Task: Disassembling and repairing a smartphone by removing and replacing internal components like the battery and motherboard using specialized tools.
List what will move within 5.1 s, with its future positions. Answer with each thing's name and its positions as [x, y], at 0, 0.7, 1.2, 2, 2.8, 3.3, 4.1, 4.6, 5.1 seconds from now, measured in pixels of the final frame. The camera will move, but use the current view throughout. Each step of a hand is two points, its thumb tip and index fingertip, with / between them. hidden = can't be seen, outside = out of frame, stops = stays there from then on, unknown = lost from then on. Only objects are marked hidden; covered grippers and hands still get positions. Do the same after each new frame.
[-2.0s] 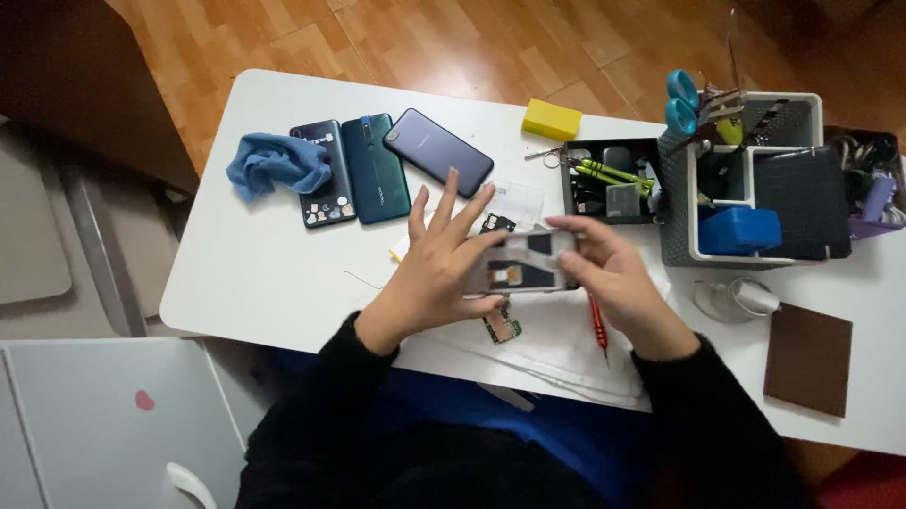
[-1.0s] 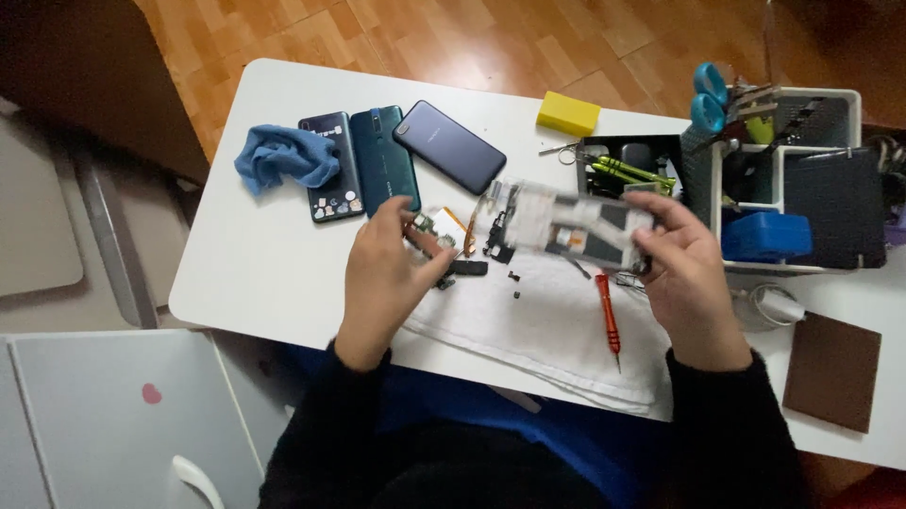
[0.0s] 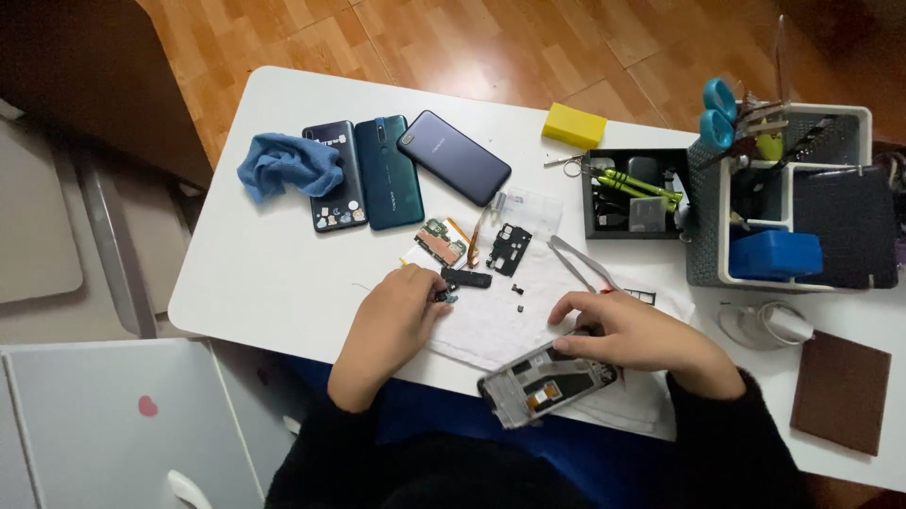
phone frame with exposed inner chassis: [549, 379] [555, 345] [550, 345] [556, 352] stops
small dark circuit board: [444, 296] [446, 294] [449, 299] [531, 308] hidden hidden hidden hidden hidden
blue cleaning cloth: [289, 165] [289, 165] [289, 165] [289, 165] [593, 267] [565, 263] [567, 254] [574, 252] [571, 263]
left hand: [444, 307]/[439, 291] [446, 306]/[442, 290] [448, 307]/[447, 297] [500, 318]/[495, 272] [590, 293]/[599, 251] [562, 263]/[572, 240] [566, 260]/[577, 237] [568, 256]/[571, 241] [582, 276]/[558, 270]
right hand: [560, 346]/[554, 331] [591, 294]/[574, 291] [563, 287]/[550, 278] [544, 297]/[537, 300] [585, 263]/[578, 262] [567, 285]/[579, 258] [587, 257]/[583, 253] [579, 258]/[574, 261] [589, 256]/[584, 259]

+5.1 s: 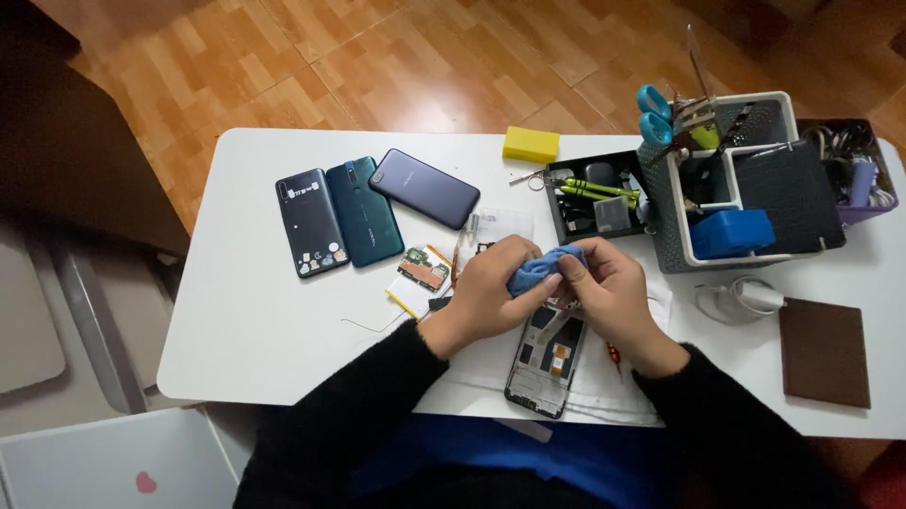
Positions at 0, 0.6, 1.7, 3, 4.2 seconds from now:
blue cleaning cloth: [545, 266] [546, 252] [552, 262] [542, 267] [267, 248]
left hand: [558, 277]/[535, 275] [550, 263]/[539, 257] [535, 273]/[544, 266] [538, 247]/[543, 268] [333, 205]/[294, 188]
right hand: [562, 258]/[558, 262] [572, 250]/[571, 240] [553, 269]/[556, 253] [545, 281]/[551, 257] [577, 279]/[570, 266]

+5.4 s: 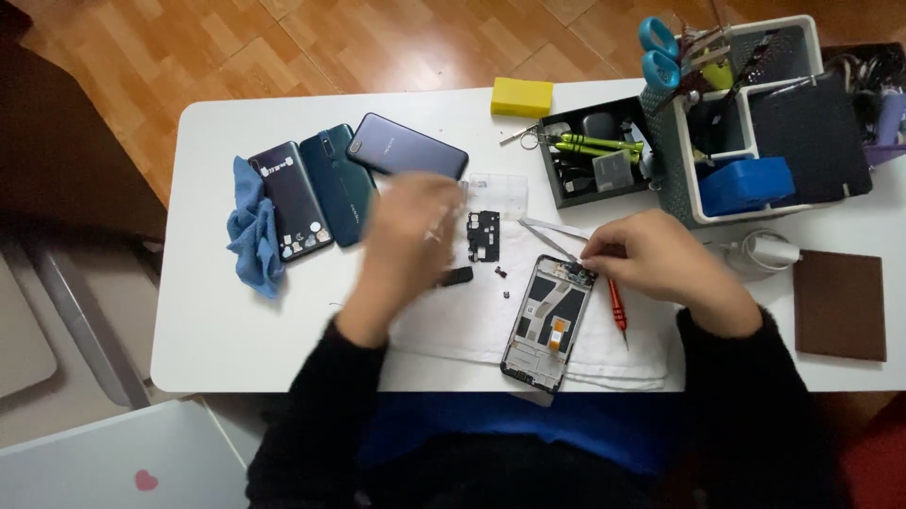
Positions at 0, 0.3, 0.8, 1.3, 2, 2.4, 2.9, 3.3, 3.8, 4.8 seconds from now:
small dark circuit board: [578, 269] [584, 269] [578, 277] [576, 275] [578, 277] [581, 278] [579, 278] [578, 269] [576, 238] [569, 265]
left hand: [454, 204]/[462, 201] [569, 281]/[572, 266] [567, 281]/[565, 269] [560, 280]/[572, 232] [562, 282]/[575, 261] [560, 278]/[572, 269] [566, 279]/[574, 269] [559, 273]/[570, 266] [575, 287]/[553, 253] [556, 276]/[556, 250]
right hand: [590, 262]/[585, 257] [590, 259]/[584, 254] [597, 272]/[584, 259] [597, 274]/[583, 257] [594, 273]/[589, 267] [600, 269]/[595, 265] [595, 269]/[588, 260] [582, 262]/[576, 269] [590, 223]/[583, 225] [571, 254]/[551, 245]

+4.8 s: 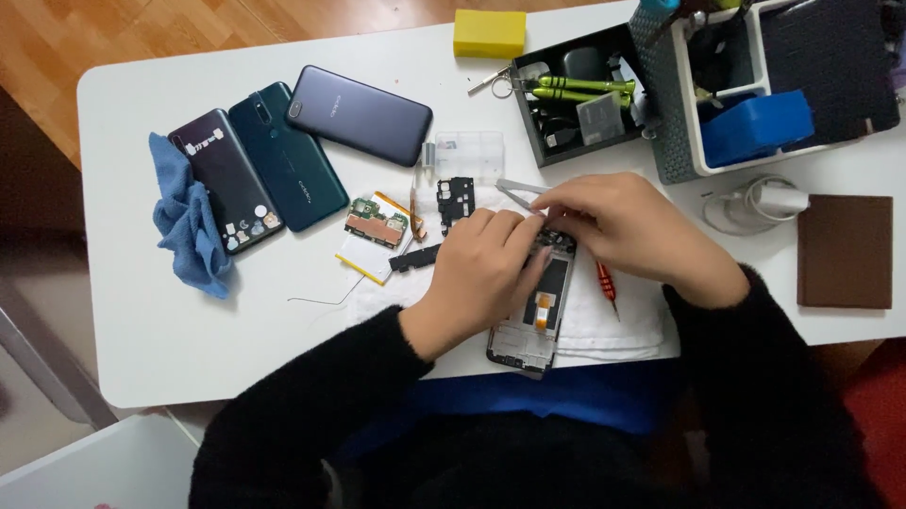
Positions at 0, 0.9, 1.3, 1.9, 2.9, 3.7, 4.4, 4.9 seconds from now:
left hand: [542, 247]/[540, 218] [543, 246]/[549, 235] [547, 237]/[539, 234] [541, 242]/[540, 230] [542, 250]/[539, 240] [537, 247]/[539, 244] [557, 244]/[531, 246] [550, 242]/[530, 246]
right hand: [558, 221]/[535, 213] [568, 205]/[556, 197] [575, 233]/[581, 229] [576, 232]/[572, 229] [573, 238]/[569, 234] [569, 228]/[570, 225] [570, 232]/[572, 232] [566, 237]/[572, 233]

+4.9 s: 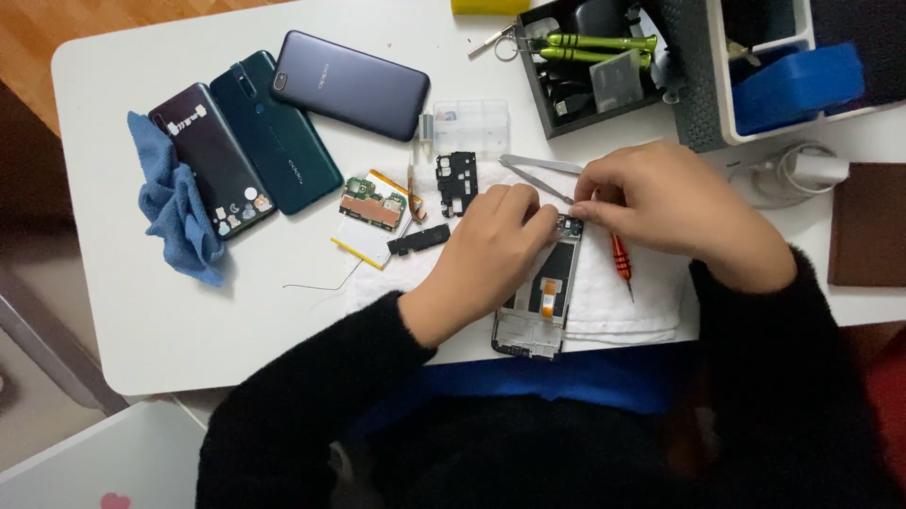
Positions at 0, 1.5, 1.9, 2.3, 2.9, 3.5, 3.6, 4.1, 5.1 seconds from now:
small dark circuit board: [566, 225] [563, 225] [563, 226] [560, 224] [552, 223] stops
left hand: [558, 222]/[536, 227] [545, 229]/[546, 220] [550, 234]/[547, 219] [553, 243]/[546, 221] [521, 222]/[520, 209] [522, 221]/[512, 206] [518, 220]/[508, 205] [520, 217]/[509, 204] [532, 221]/[533, 207]
right hand: [575, 214]/[582, 210] [573, 212]/[579, 208] [577, 218]/[582, 213] [570, 218]/[577, 215] [572, 206]/[574, 205] [551, 219]/[550, 213] [553, 222]/[546, 212] [554, 209]/[549, 208] [557, 211]/[552, 216]

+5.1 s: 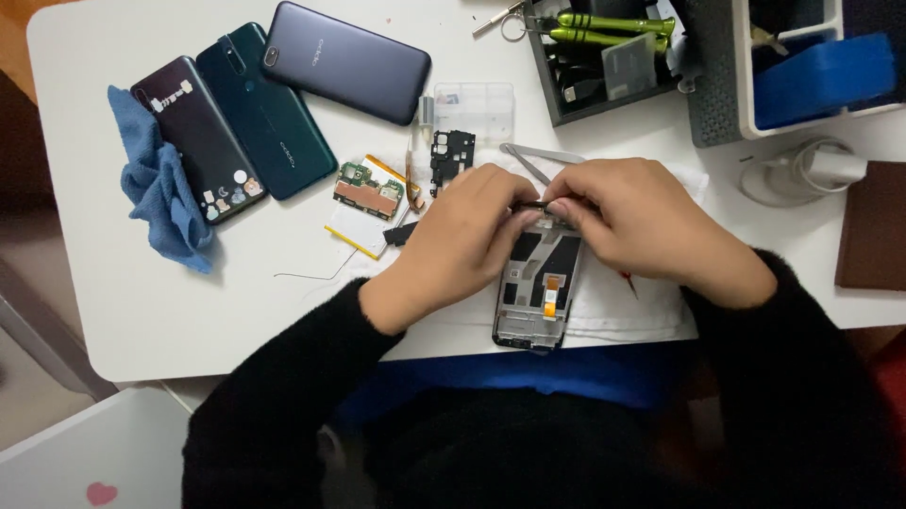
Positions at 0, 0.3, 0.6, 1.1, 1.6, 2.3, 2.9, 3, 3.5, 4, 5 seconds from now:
phone frame with exposed inner chassis: [538, 276] [523, 264] [522, 250] [520, 256] [518, 254] [524, 262] [528, 269] [529, 274] [532, 286] [536, 294] [527, 249]
small dark circuit board: [546, 213] [543, 201] [538, 188] [541, 202] [542, 204] [547, 222] hidden hidden hidden hidden [556, 189]
left hand: [533, 214]/[535, 199] [530, 200]/[536, 187] [512, 182]/[523, 168] [526, 198]/[534, 178] [517, 204]/[524, 179] [526, 229]/[528, 202] [540, 271]/[538, 245] [539, 274]/[539, 249] [538, 290]/[545, 258] [544, 296]/[548, 270] [501, 200]/[510, 218]
right hand: [560, 204]/[554, 209] [550, 201]/[538, 210] [558, 176]/[532, 188] [554, 195]/[536, 192] [548, 212]/[527, 185] [551, 231]/[540, 202] [574, 276]/[561, 243] [574, 281]/[562, 248] [574, 300]/[562, 259] [572, 294]/[562, 266] [579, 193]/[566, 177]

